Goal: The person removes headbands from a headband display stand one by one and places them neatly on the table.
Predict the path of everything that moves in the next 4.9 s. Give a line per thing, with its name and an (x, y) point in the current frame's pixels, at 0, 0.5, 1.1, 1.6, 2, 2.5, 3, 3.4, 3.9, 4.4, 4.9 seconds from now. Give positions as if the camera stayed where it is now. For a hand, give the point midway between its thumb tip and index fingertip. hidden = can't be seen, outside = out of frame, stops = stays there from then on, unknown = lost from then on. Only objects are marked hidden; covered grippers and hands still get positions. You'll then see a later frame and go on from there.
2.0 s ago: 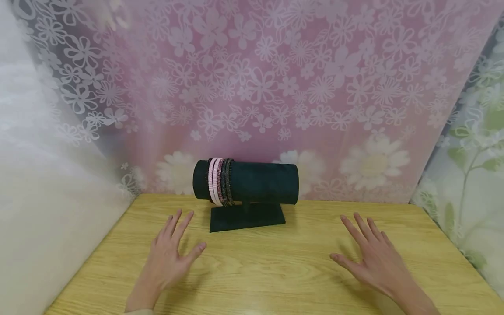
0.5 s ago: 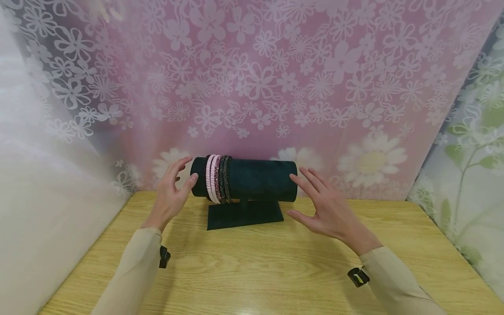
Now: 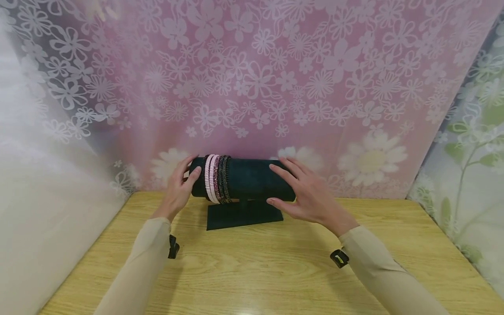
dark brown toothed headband: (225, 179) (225, 179) (225, 179) (225, 179) (226, 177) (227, 177) (229, 176) (232, 177) (237, 178) (244, 178) (253, 178)
right hand: (276, 184) (262, 177) (246, 171) (231, 168) (231, 171) (231, 171) (233, 172) (236, 172) (241, 173) (248, 173) (257, 173)

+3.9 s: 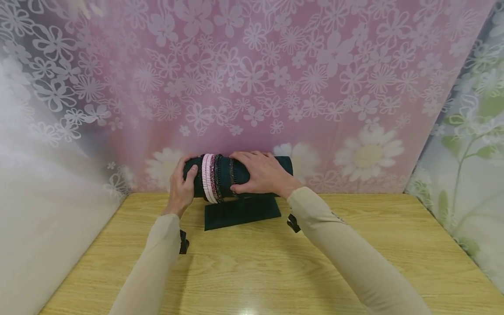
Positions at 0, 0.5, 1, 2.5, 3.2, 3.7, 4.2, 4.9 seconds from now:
dark brown toothed headband: (232, 177) (239, 177) (248, 177) (260, 176) (265, 176) (270, 176) (273, 176) (279, 176)
right hand: (236, 171) (243, 171) (252, 171) (263, 171) (268, 171) (272, 172) unknown

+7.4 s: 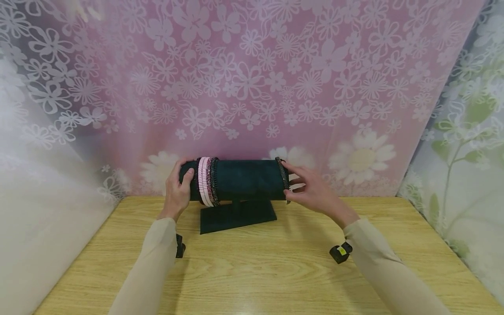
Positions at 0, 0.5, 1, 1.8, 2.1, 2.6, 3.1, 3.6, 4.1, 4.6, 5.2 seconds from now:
dark brown toothed headband: (284, 179) (285, 177) (287, 173) (309, 180) (316, 182) (338, 192) (354, 200) (368, 209) (382, 216) (389, 220) (395, 217)
right hand: (287, 177) (290, 181) (295, 183) (318, 193) (326, 197) (346, 207) (362, 215) (375, 223) (389, 230) (398, 234) (403, 232)

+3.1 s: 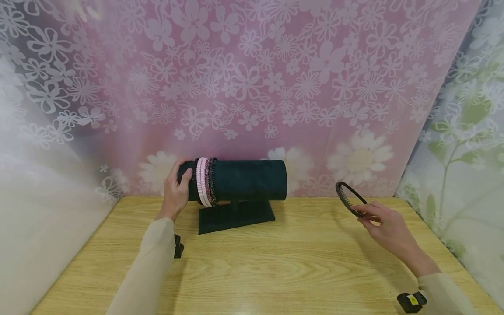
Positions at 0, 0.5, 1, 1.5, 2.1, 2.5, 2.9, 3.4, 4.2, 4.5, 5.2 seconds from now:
dark brown toothed headband: (351, 199) (365, 208) (380, 216) (386, 220) (392, 217) stops
right hand: (359, 215) (373, 223) (386, 230) (396, 234) (400, 232) (400, 230) (400, 230) (393, 224) (367, 209) (357, 206) (333, 200)

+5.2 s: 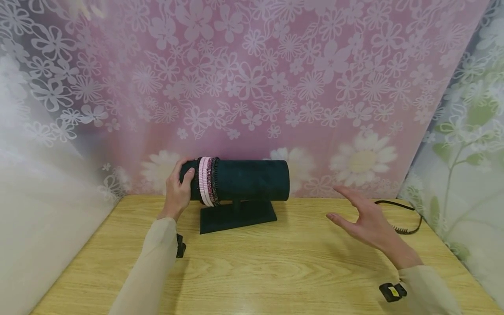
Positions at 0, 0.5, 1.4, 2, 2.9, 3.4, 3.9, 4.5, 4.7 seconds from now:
right hand: (336, 201) (325, 195) (302, 186) (287, 180) (268, 170) (257, 167) (245, 165) (233, 162) (230, 163)

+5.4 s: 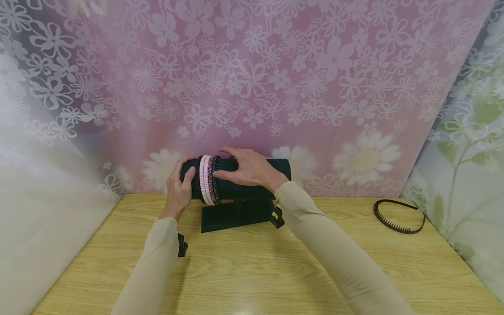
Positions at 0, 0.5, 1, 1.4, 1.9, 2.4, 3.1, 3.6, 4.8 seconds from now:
black patterned headband: (214, 179) (214, 179) (215, 179) (217, 179) (218, 178) (223, 178) (232, 178) (238, 178) (250, 178)
right hand: (224, 161) (221, 165) (220, 168) (222, 170) (223, 170) (228, 170) (236, 171) (242, 171) (254, 171)

